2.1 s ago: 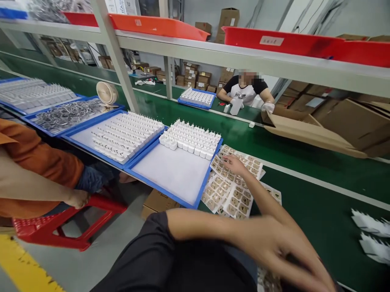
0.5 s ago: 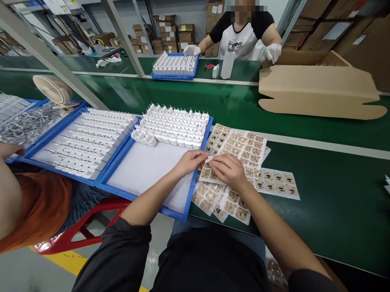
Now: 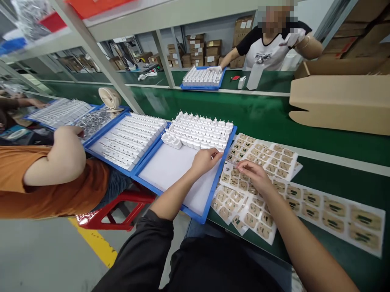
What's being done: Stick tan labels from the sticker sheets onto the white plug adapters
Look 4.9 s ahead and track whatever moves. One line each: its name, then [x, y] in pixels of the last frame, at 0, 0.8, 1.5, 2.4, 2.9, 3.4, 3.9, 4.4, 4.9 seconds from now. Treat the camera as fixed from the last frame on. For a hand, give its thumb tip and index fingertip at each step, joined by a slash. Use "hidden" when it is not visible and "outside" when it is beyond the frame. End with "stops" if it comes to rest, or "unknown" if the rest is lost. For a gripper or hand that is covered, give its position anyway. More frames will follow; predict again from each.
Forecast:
white plug adapter: [177, 144] [176, 141] [243, 164] [245, 170] stops
tan label: [236, 166] [240, 169] [260, 170] [256, 170] [253, 171] stops
left hand: [222, 153]/[218, 157] [181, 148]/[180, 142] [246, 169]/[244, 156] [245, 175]/[253, 160] stops
right hand: [239, 168]/[238, 169] [242, 167]/[240, 167] [273, 173]/[267, 172] [262, 169]/[266, 167] [258, 169]/[262, 168] stops

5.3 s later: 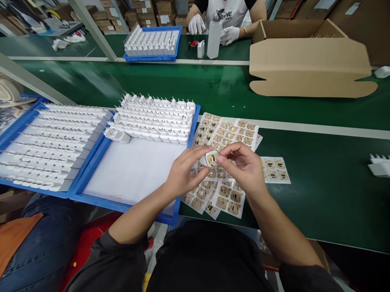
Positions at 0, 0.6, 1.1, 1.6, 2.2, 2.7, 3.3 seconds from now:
tan label: [212, 159] [211, 159] [211, 159] [211, 159] [206, 155] [212, 167] [211, 169]
left hand: [208, 166]/[214, 150] [206, 165]/[215, 150] [207, 165]/[215, 151] [206, 163]/[214, 151] [206, 163]/[203, 149] [207, 165]/[213, 160] [206, 165]/[211, 166]
right hand: [218, 157]/[221, 156] [216, 157]/[220, 156] [217, 157]/[219, 156] [216, 155]/[217, 154] [208, 163]/[206, 145] [212, 159]/[213, 157] [213, 161]/[211, 160]

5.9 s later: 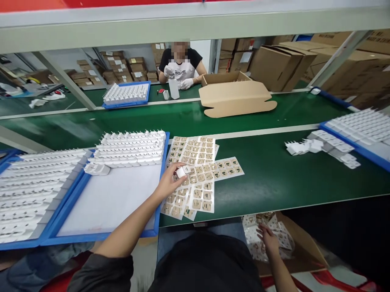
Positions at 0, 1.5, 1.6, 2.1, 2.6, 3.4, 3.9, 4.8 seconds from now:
white plug adapter: [182, 172] [295, 155] [287, 152] stops
tan label: hidden hidden hidden hidden hidden hidden [175, 169] [184, 164]
narrow sticker sheet: [210, 172] [210, 172] [210, 172] [210, 172] [210, 172] [208, 172] [203, 170] [203, 163]
left hand: [186, 176]/[185, 165] [187, 180]/[189, 171] [181, 177]/[185, 168] [169, 175]/[173, 169] [172, 174]/[172, 175] [173, 171]/[175, 172] [174, 168]/[175, 172] [154, 162]/[156, 150]

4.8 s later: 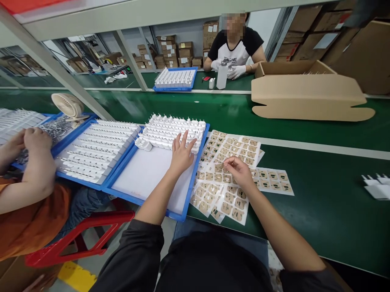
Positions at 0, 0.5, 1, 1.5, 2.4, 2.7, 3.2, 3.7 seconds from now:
white plug adapter: [194, 150] [200, 150] [219, 167] [220, 169] [222, 171] stops
tan label: [224, 165] [224, 167] [228, 175] [227, 171] stops
left hand: [193, 153]/[197, 141] [204, 155]/[199, 148] [222, 176]/[224, 159] [219, 174]/[223, 161] [222, 177]/[226, 163] stops
right hand: [224, 163]/[224, 165] [224, 166]/[225, 166] [227, 176]/[228, 175] [230, 168]/[234, 162] [230, 167]/[233, 160] stops

